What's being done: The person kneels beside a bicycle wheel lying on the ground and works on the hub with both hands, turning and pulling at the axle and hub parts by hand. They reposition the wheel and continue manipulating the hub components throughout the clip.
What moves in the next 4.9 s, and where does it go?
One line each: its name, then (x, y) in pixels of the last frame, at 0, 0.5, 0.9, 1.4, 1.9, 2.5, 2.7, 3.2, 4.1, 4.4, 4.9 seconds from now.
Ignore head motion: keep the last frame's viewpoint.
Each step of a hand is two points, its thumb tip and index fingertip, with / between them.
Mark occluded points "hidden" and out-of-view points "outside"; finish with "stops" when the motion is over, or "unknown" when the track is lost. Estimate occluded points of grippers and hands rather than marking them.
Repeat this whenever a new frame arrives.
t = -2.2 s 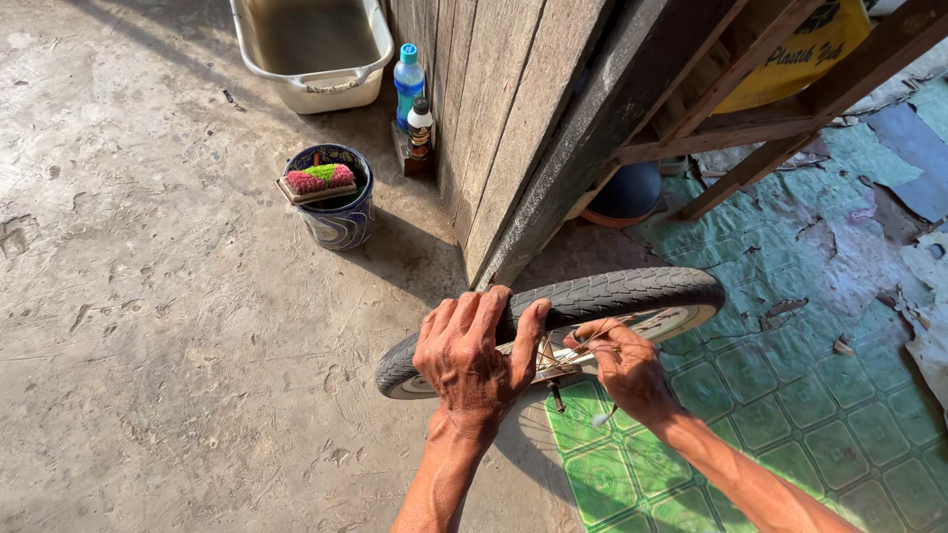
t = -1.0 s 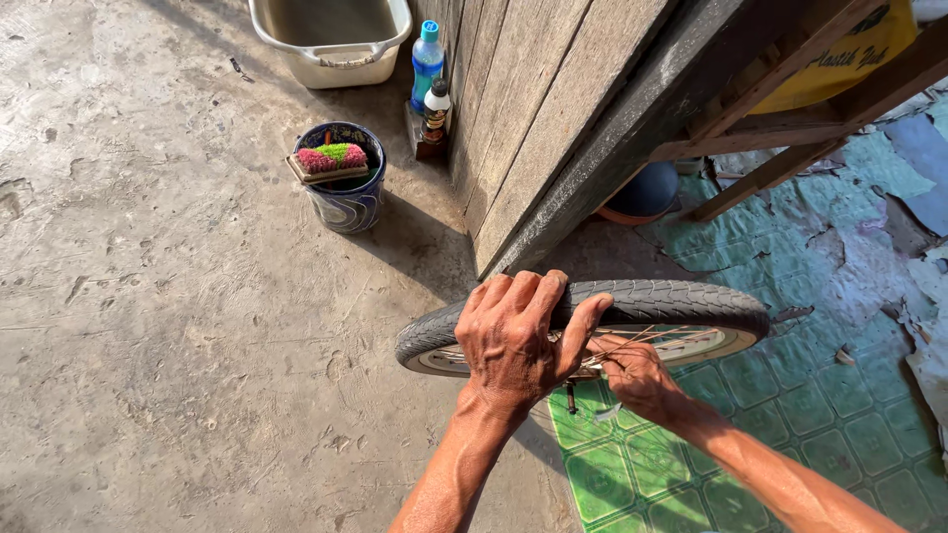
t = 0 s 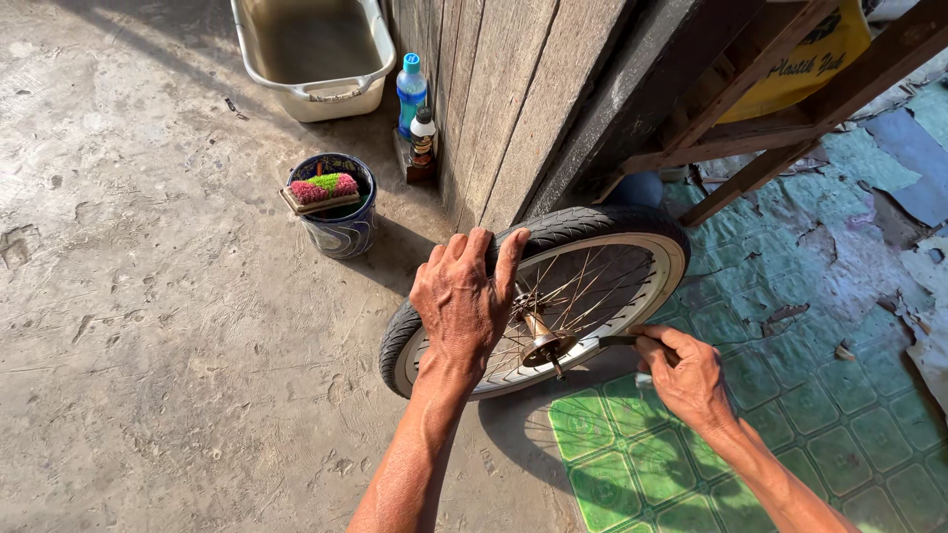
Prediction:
thin gray-blue sandpaper strip: (622, 342) (594, 321) (538, 335) (527, 330) (528, 324) (526, 320) (525, 322) (540, 313) (606, 370) (586, 404) (617, 370)
left hand: (521, 239)/(489, 258) (514, 240)/(490, 217) (502, 365)/(499, 350) (505, 383)/(494, 350) (524, 381)/(515, 326) (529, 366)/(516, 332) (528, 375)/(509, 325) (531, 378)/(514, 343) (541, 400)/(526, 381) (578, 403)/(572, 409) (541, 386)/(531, 377)
right hand: (645, 343)/(634, 332) (623, 325)/(616, 313) (544, 317)/(544, 312) (531, 318)/(535, 308) (536, 313)/(534, 300) (542, 300)/(553, 296) (536, 319)/(546, 308) (578, 321)/(576, 315) (623, 374)/(620, 373) (608, 408)/(599, 400) (628, 378)/(620, 378)

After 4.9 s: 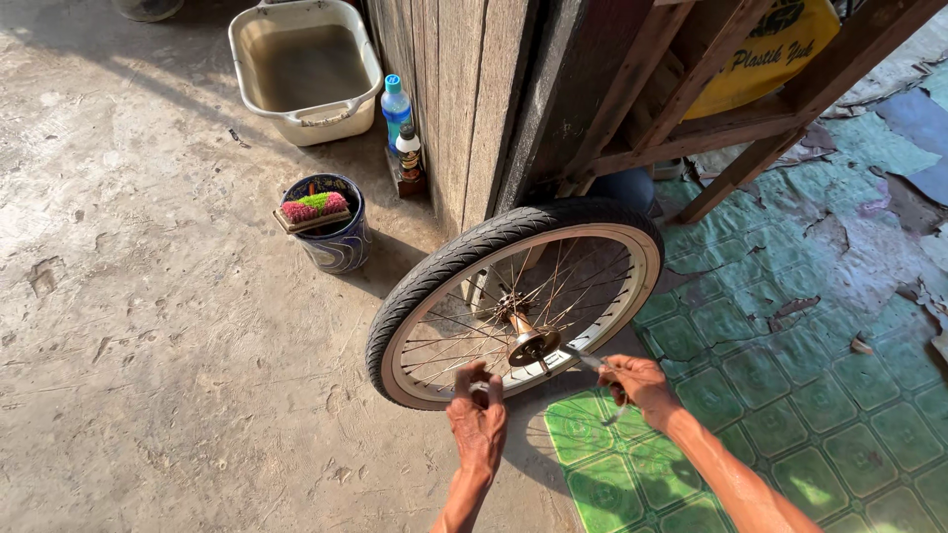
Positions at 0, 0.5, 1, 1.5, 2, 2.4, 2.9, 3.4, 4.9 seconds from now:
thin gray-blue sandpaper strip: (590, 361) (559, 333) (548, 328) (536, 323) (525, 318) (526, 315) (518, 316) (514, 319) (523, 316)
left hand: (496, 377)/(489, 369) (496, 347)/(489, 312) (509, 354)/(514, 303) (507, 354)/(519, 306) (502, 354)/(519, 297) (494, 352)/(512, 312) (492, 348)/(504, 315) (488, 351)/(485, 337) (505, 358)/(515, 358)
right hand: (600, 368)/(593, 369) (570, 329)/(564, 330) (570, 324)/(567, 334) (548, 323)/(544, 330) (557, 319)/(542, 321) (571, 328)/(566, 330) (574, 326)/(572, 332) (563, 316)/(562, 323) (549, 321)/(544, 328)

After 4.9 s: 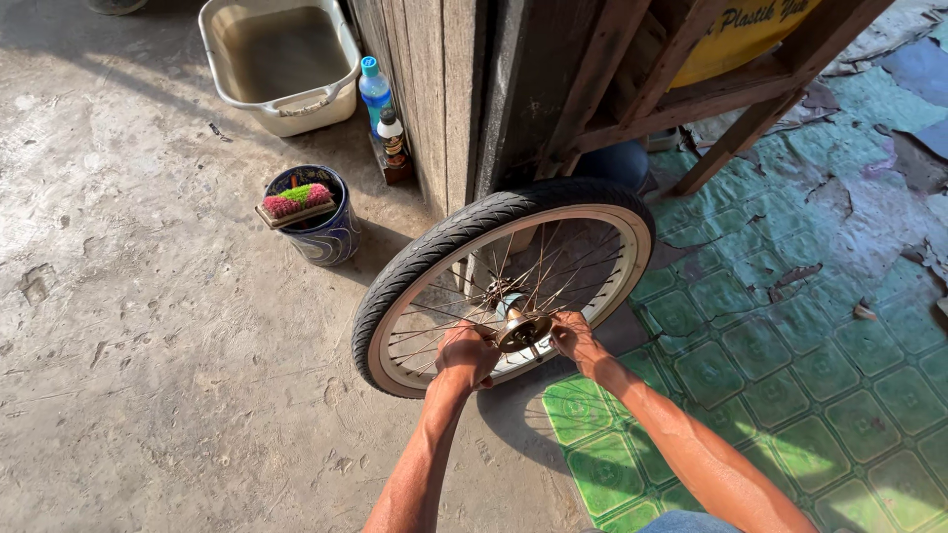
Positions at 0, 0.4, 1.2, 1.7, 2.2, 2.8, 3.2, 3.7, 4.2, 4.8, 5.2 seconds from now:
thin gray-blue sandpaper strip: (508, 303) (512, 305) (502, 311) (498, 310) (493, 310) (499, 315) (498, 318) (487, 317) (466, 316) (479, 313) (480, 313)
left hand: (490, 349)/(500, 348) (494, 345)/(499, 357) (485, 366)/(485, 357) (485, 339)/(488, 330) (475, 333)/(482, 340) (483, 338)/(493, 334) (480, 333)/(490, 323) (464, 334)/(467, 329) (439, 333)/(442, 332) (450, 338)/(449, 330) (449, 330)/(454, 337)
right hand: (536, 307)/(532, 315) (530, 349)/(528, 337) (543, 316)/(542, 319) (533, 337)/(530, 334) (517, 324)/(513, 322) (517, 343)/(510, 334) (520, 339)/(521, 332) (506, 343)/(517, 342) (492, 344)/(486, 346) (515, 339)/(508, 336) (510, 327)/(503, 330)

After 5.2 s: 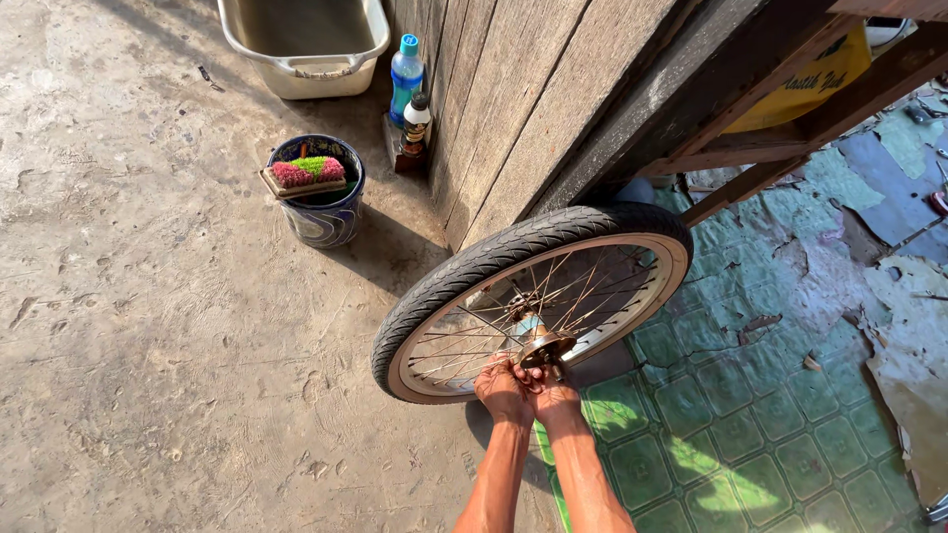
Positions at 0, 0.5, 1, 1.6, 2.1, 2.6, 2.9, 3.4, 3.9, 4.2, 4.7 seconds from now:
thin gray-blue sandpaper strip: (527, 324) (529, 321) (529, 329) (529, 337) (527, 341) (524, 351) (527, 347) (531, 353) (529, 351) (529, 348) (525, 332)
left hand: (499, 339)/(505, 349) (495, 339)/(493, 336) (498, 336)/(498, 336) (501, 358)/(501, 358) (501, 363)/(509, 363) (503, 371)/(502, 372) (505, 367)/(506, 368) (505, 368)/(507, 375) (500, 353)/(500, 355) (506, 358)/(508, 363) (489, 337)/(490, 336)
right hand: (551, 343)/(543, 345) (550, 323)/(530, 322) (551, 318)/(529, 317) (549, 340)/(534, 330) (551, 348)/(536, 349) (535, 360)/(530, 365) (546, 358)/(536, 363) (541, 357)/(517, 360) (538, 367)/(530, 370) (540, 356)/(529, 354) (528, 336)/(518, 333)

